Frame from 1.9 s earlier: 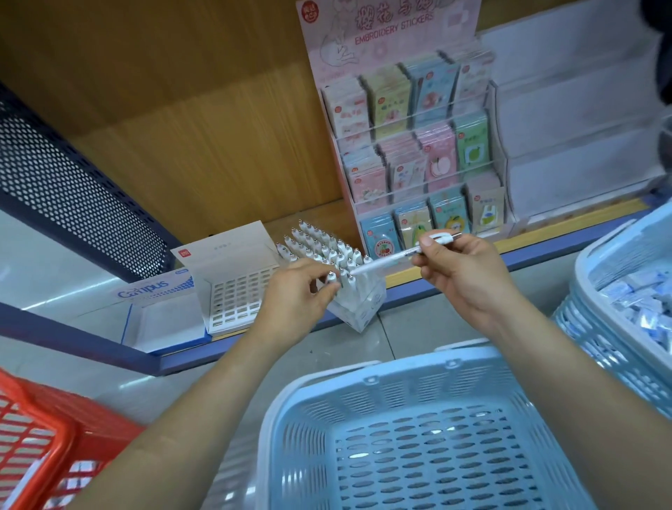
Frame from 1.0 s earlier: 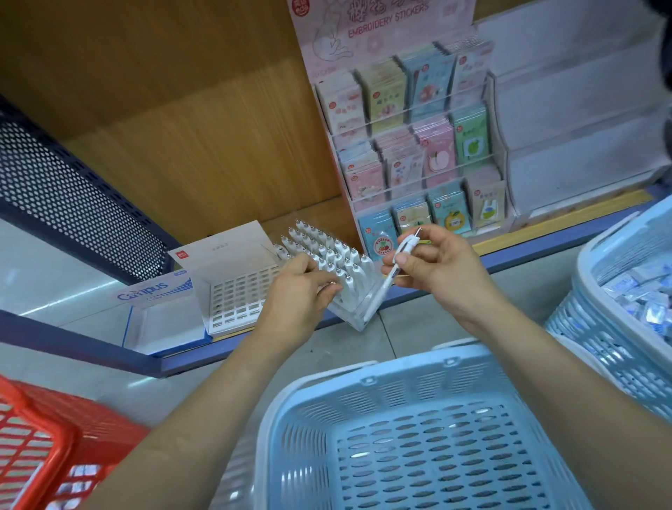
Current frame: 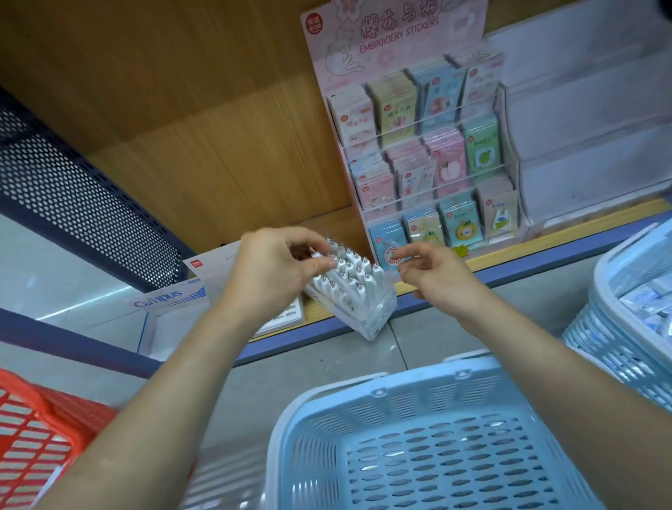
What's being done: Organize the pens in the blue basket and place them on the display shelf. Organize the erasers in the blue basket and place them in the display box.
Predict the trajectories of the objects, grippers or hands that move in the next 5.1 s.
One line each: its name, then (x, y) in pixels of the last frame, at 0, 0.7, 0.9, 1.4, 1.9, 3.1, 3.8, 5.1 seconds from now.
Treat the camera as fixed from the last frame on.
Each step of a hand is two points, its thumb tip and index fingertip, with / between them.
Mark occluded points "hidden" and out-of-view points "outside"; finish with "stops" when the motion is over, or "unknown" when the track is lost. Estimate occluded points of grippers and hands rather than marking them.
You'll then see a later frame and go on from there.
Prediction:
white pen: (338, 284) (361, 296) hidden hidden hidden hidden hidden hidden
clear display holder of white pens: (352, 291) (349, 283) (348, 280) (348, 282) (343, 284) (333, 239) (334, 233) (334, 233)
empty light blue basket: (430, 452) (430, 452) (430, 452) (430, 452) (430, 452) (430, 452) (456, 428) (563, 381)
left hand: (337, 260)/(330, 251) (360, 295)/(357, 285) (359, 289)/(362, 290) (357, 300)/(352, 288) (372, 313)/(321, 277) (333, 268)/(323, 244) (354, 355)/(350, 346) (449, 309)/(489, 243)
right hand: (402, 266)/(393, 253) (382, 280)/(372, 260) (381, 280)/(371, 260) (367, 292)/(355, 264) (386, 291)/(367, 262) (351, 289)/(343, 267) (537, 240)/(557, 215) outside

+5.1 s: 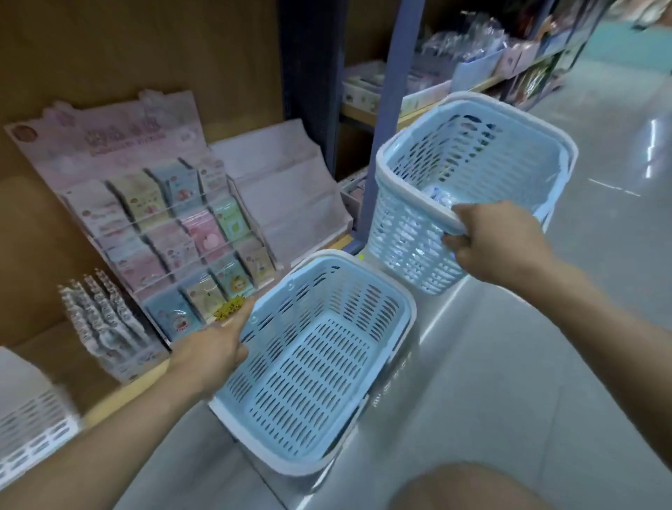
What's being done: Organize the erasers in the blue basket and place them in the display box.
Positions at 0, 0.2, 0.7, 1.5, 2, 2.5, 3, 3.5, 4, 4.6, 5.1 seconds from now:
empty light blue basket: (313, 363) (346, 331) (308, 386) hidden hidden hidden hidden hidden hidden hidden hidden
light blue basket with erasers: (467, 184) (465, 144) (358, 256) (315, 329) (265, 357) (222, 376) (220, 463) (236, 459) stops
blue and white Campus eraser: hidden hidden hidden hidden hidden hidden hidden hidden hidden (206, 419) (130, 458)
blue and white Campus eraser: hidden hidden hidden hidden hidden hidden hidden hidden hidden (174, 476) (62, 459)
left hand: (231, 347)/(243, 288) (276, 311)/(283, 274) (277, 258)/(287, 241) (222, 329)/(229, 296) (136, 367)/(140, 332) (51, 470)/(73, 445) (28, 471)/(56, 411) (125, 460)/(148, 441) outside/(173, 460) outside/(179, 484) (104, 453)/(108, 425)
right hand: (441, 237)/(457, 239) (438, 194)/(472, 197) (349, 356)/(340, 342) (237, 476)/(225, 380) (114, 485)/(113, 381) outside (152, 437)/(139, 376) (180, 491)/(150, 429) (236, 456)/(222, 432) (203, 433)/(204, 432) (122, 475)/(125, 484)

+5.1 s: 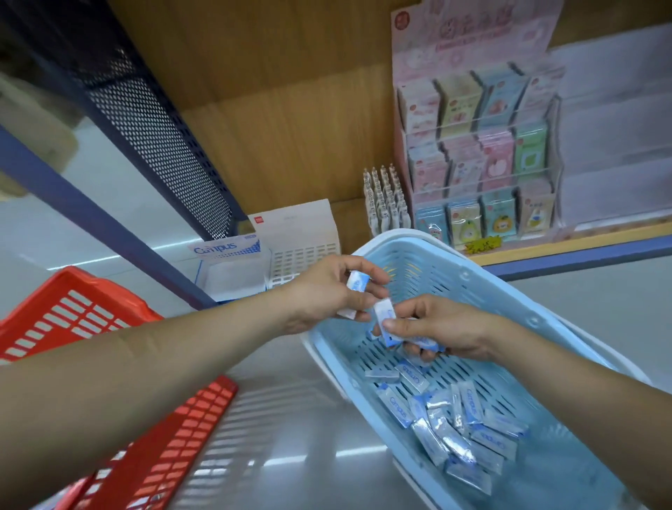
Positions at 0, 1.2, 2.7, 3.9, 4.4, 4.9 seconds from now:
blue and white Campus display box: (233, 269) (233, 269) (242, 275) (280, 304) (270, 266) (223, 261)
blue and white Campus eraser: (386, 321) (328, 260) (321, 283) (342, 298) (336, 250) (296, 277)
blue and white Campus eraser: (425, 343) hidden (332, 308) hidden hidden (310, 296)
blue and white Campus eraser: (354, 292) (256, 282) hidden (274, 303) (269, 298) (265, 293)
left hand: (376, 305)/(387, 287) (263, 286)/(268, 280) (270, 309)/(271, 299) (268, 305)/(257, 300) (263, 297)/(265, 285) (272, 289)/(273, 287)
right hand: (381, 329)/(376, 336) (322, 261)/(319, 263) (314, 283)/(315, 279) (338, 304)/(339, 302) (333, 258)/(336, 263) (291, 280)/(293, 280)

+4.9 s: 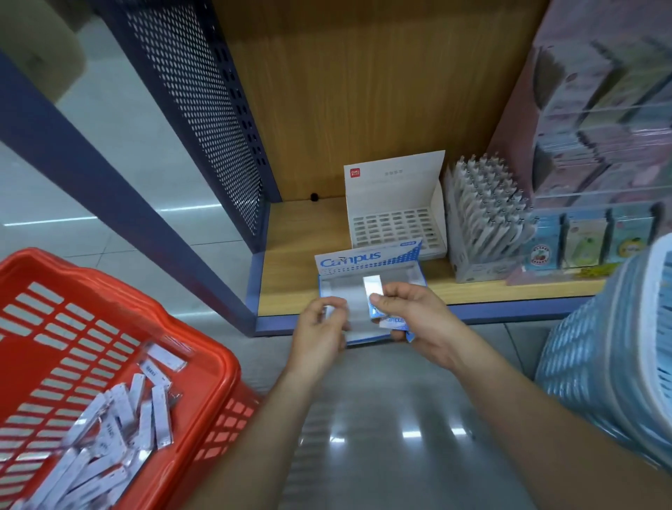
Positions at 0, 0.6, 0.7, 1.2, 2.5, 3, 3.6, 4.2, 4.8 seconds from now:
blue and white Campus display box: (372, 291) (372, 291) (372, 291) (372, 291) (372, 291) (378, 312) (381, 308) (379, 298) (379, 298)
blue and white Campus eraser: (374, 294) (390, 311) (382, 312) (339, 300) (344, 303) (343, 306) (337, 295) stops
blue and white Campus eraser: (395, 323) (412, 335) (409, 340) (398, 328) (368, 306) (364, 312) (358, 319) (360, 318) (353, 324)
blue and white Campus eraser: (329, 311) (351, 313) (350, 316) (303, 299) (318, 326) (319, 325) (321, 323) (322, 322) hidden
left hand: (339, 307)/(340, 304) (348, 316)/(355, 290) (350, 315)/(354, 296) (336, 294)/(320, 291) (333, 334)/(331, 310) (335, 322)/(332, 292) (333, 334)/(337, 311) (328, 330)/(330, 301) (360, 342)/(344, 323)
right hand: (369, 298)/(370, 298) (385, 316)/(373, 298) (380, 315)/(367, 302) (376, 309)/(374, 283) (355, 317)/(358, 290) (364, 319)/(352, 304) (356, 323)/(352, 299) (359, 329)/(352, 303) (369, 328)/(353, 321)

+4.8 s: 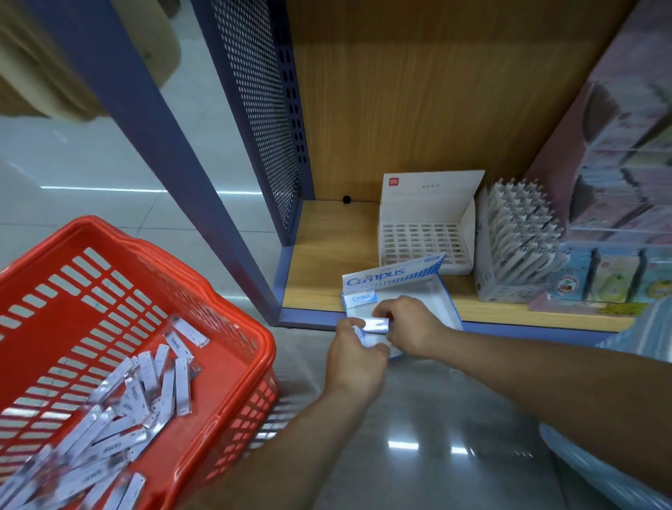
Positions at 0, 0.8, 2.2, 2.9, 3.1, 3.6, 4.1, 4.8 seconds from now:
blue and white Campus eraser: (375, 325) (364, 309) (363, 303) stops
blue and white Campus eraser: hidden (342, 339) (367, 319) (367, 315) stops
blue and white Campus eraser: hidden hidden (337, 331) (329, 327) (346, 326) (352, 315) (373, 323) (366, 329)
left hand: (383, 344)/(369, 323) (357, 341)/(352, 334) (354, 331)/(354, 323) (341, 325)/(348, 318) (337, 304)/(345, 303) (357, 318)/(342, 311) (360, 334)/(358, 317) (363, 334)/(354, 316)
right hand: (388, 331)/(373, 322) (372, 313)/(374, 300) (380, 316)/(381, 310) (371, 320)/(379, 304) (360, 307)/(368, 307) (363, 319)/(367, 322) (384, 318)/(383, 317) (378, 326)/(384, 315)

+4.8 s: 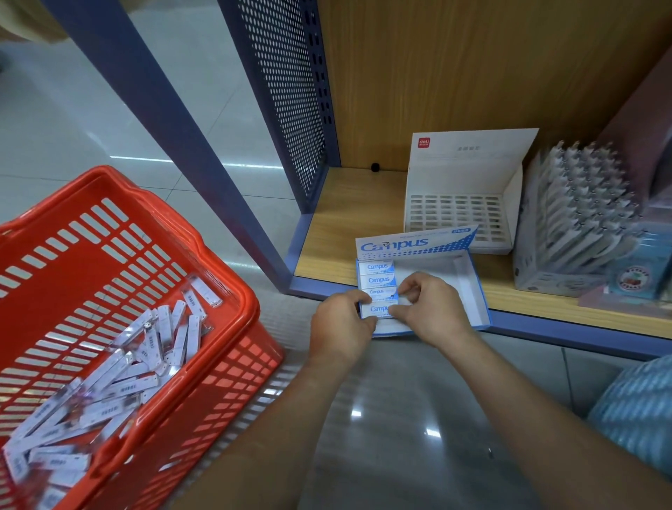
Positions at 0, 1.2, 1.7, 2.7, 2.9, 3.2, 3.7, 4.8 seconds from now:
light blue basket with erasers: (636, 408) (636, 408) outside outside stops
handful of Campus erasers: hidden hidden hidden outside outside outside outside (466, 306)
blue and white Campus eraser: hidden hidden hidden hidden outside outside outside (407, 290)
small bunch of Campus erasers: hidden hidden hidden outside outside outside outside (369, 332)
left hand: (373, 313)/(366, 294) (665, 294)/outside outside outside outside outside outside (388, 283)/(397, 307)
right hand: (391, 307)/(398, 296) outside outside outside outside outside outside (423, 301)/(436, 293)

